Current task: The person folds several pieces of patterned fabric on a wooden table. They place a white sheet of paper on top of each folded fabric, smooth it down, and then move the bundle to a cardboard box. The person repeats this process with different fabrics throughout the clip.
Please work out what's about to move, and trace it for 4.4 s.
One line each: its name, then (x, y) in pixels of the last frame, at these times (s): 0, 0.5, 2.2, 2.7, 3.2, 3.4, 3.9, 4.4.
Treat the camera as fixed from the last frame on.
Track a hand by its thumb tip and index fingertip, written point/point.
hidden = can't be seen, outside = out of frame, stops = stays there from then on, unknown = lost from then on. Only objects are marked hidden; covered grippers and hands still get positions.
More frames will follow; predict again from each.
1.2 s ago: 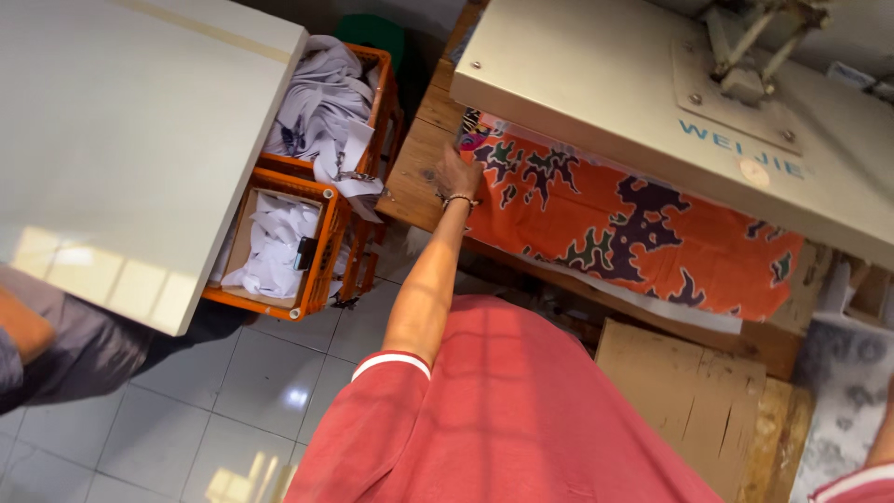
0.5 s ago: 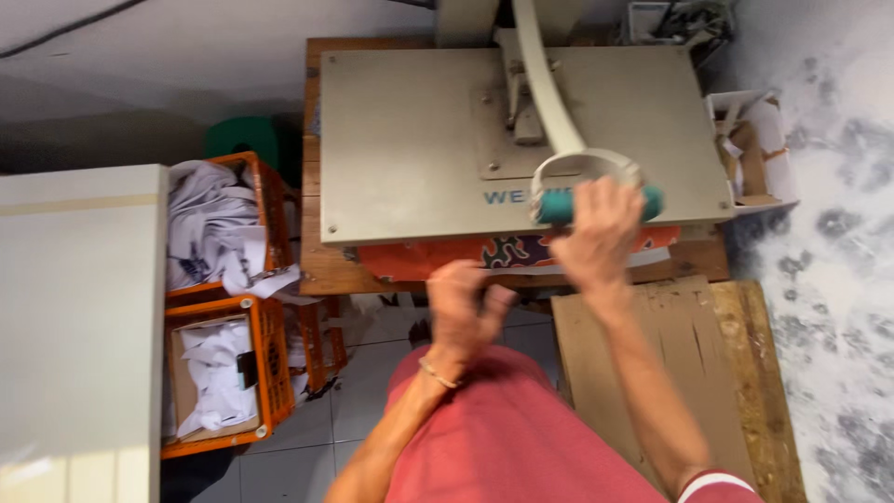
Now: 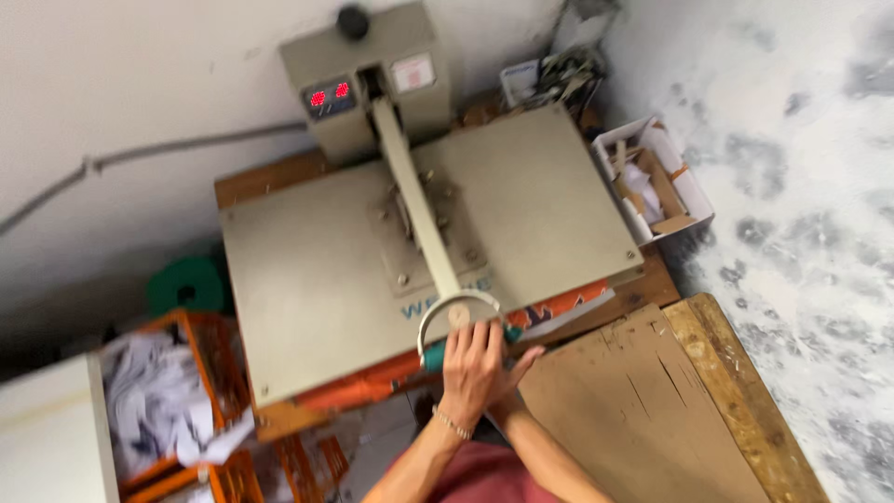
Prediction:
beige heat press lid with green handle: (433, 254) (422, 258) (586, 233) stops
left hand: (540, 348)/(496, 324) (529, 354)/(496, 337) (548, 424)/(529, 403) outside outside outside outside outside
right hand: (456, 368)/(457, 348) (444, 347)/(438, 330) outside outside outside outside outside outside

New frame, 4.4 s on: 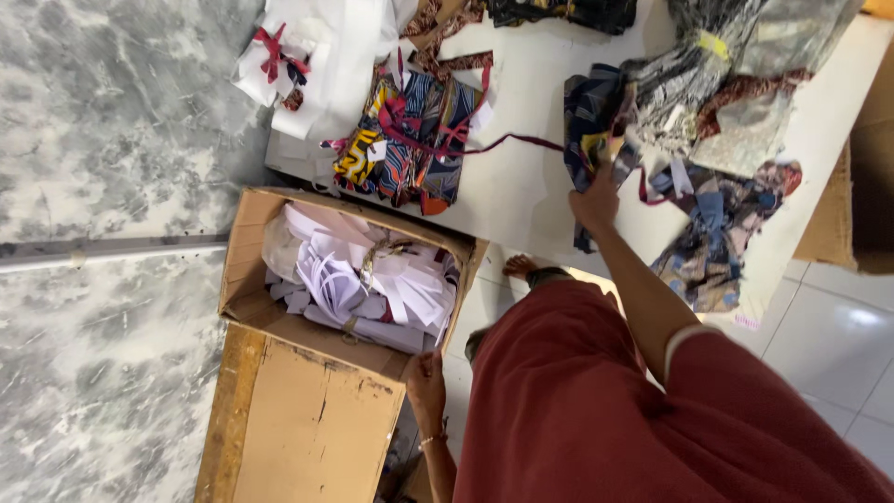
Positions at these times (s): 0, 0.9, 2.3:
stack of navy and multicolored patterned fabric pieces: (598, 137) (549, 113) (557, 162)
left hand: (437, 355)/(433, 358) (481, 374)/(481, 378) (557, 449)/(566, 456)
right hand: (572, 197)/(607, 161) (512, 163)/(540, 127) (516, 312)/(511, 290)

